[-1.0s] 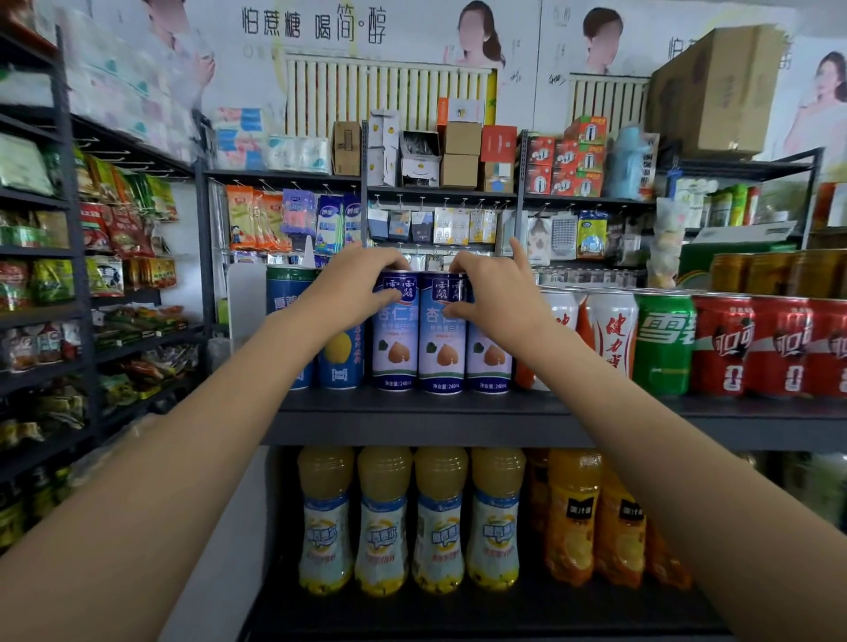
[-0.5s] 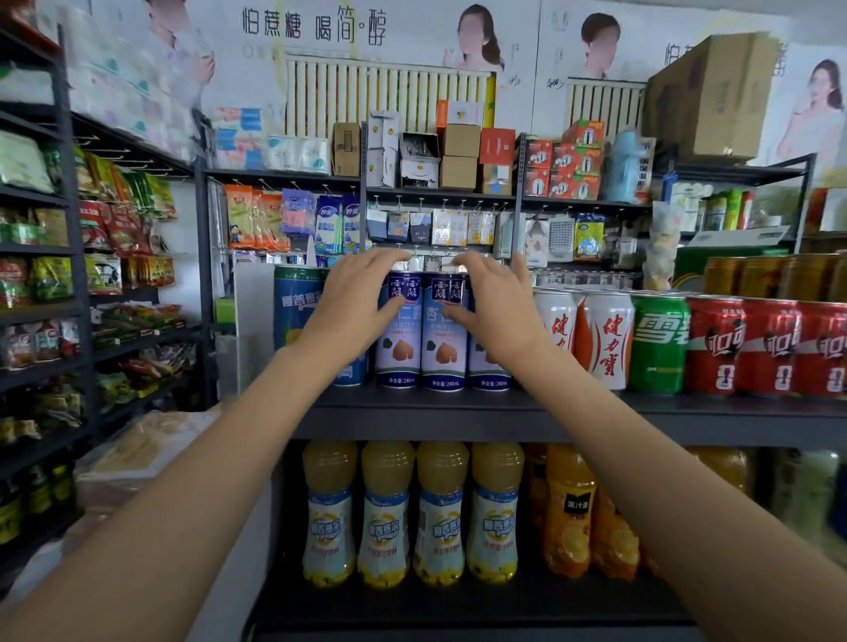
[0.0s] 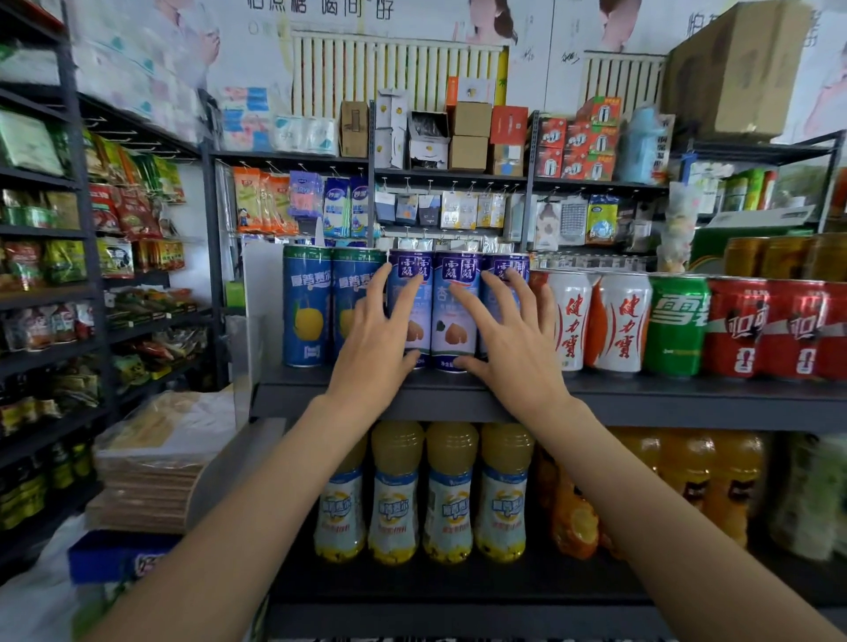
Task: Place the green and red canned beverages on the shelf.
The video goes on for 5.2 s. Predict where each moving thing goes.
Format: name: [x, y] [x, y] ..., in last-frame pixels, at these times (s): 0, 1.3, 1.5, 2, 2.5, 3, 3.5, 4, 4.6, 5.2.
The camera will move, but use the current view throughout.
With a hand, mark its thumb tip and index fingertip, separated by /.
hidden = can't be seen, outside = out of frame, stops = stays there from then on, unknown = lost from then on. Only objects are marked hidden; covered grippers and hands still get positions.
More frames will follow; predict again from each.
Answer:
left hand: [413, 347]/[417, 270] [467, 342]/[456, 338] [454, 334]/[433, 334] [458, 336]/[434, 340] [426, 332]/[386, 337] [401, 316]/[355, 327] [378, 322]/[340, 331] [373, 322]/[343, 330] [328, 347]/[275, 326] [334, 317]/[282, 286]
right hand: [459, 363]/[460, 284] [485, 344]/[523, 334] [484, 339]/[518, 335] [484, 339]/[521, 338] [479, 337]/[510, 343] [475, 314]/[514, 315] [393, 329]/[415, 343] [396, 333]/[420, 346] [380, 339]/[384, 335] [366, 325]/[384, 329]

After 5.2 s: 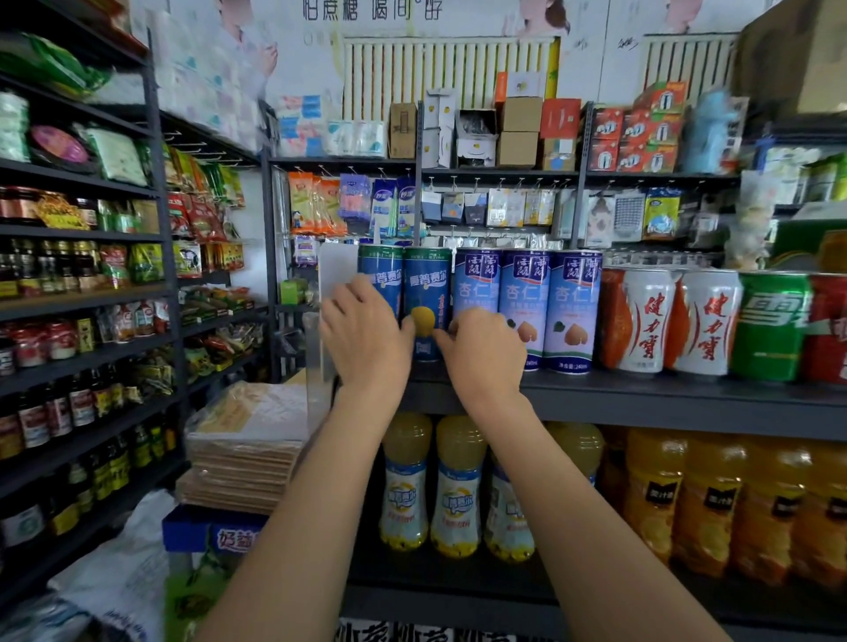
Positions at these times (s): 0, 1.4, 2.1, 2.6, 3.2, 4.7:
left hand: [407, 314]/[360, 285] [663, 335]/[616, 307] [766, 331]/[749, 269] outside/[838, 277] outside outside
right hand: [438, 322]/[454, 326] [726, 334]/[759, 361] outside outside outside outside

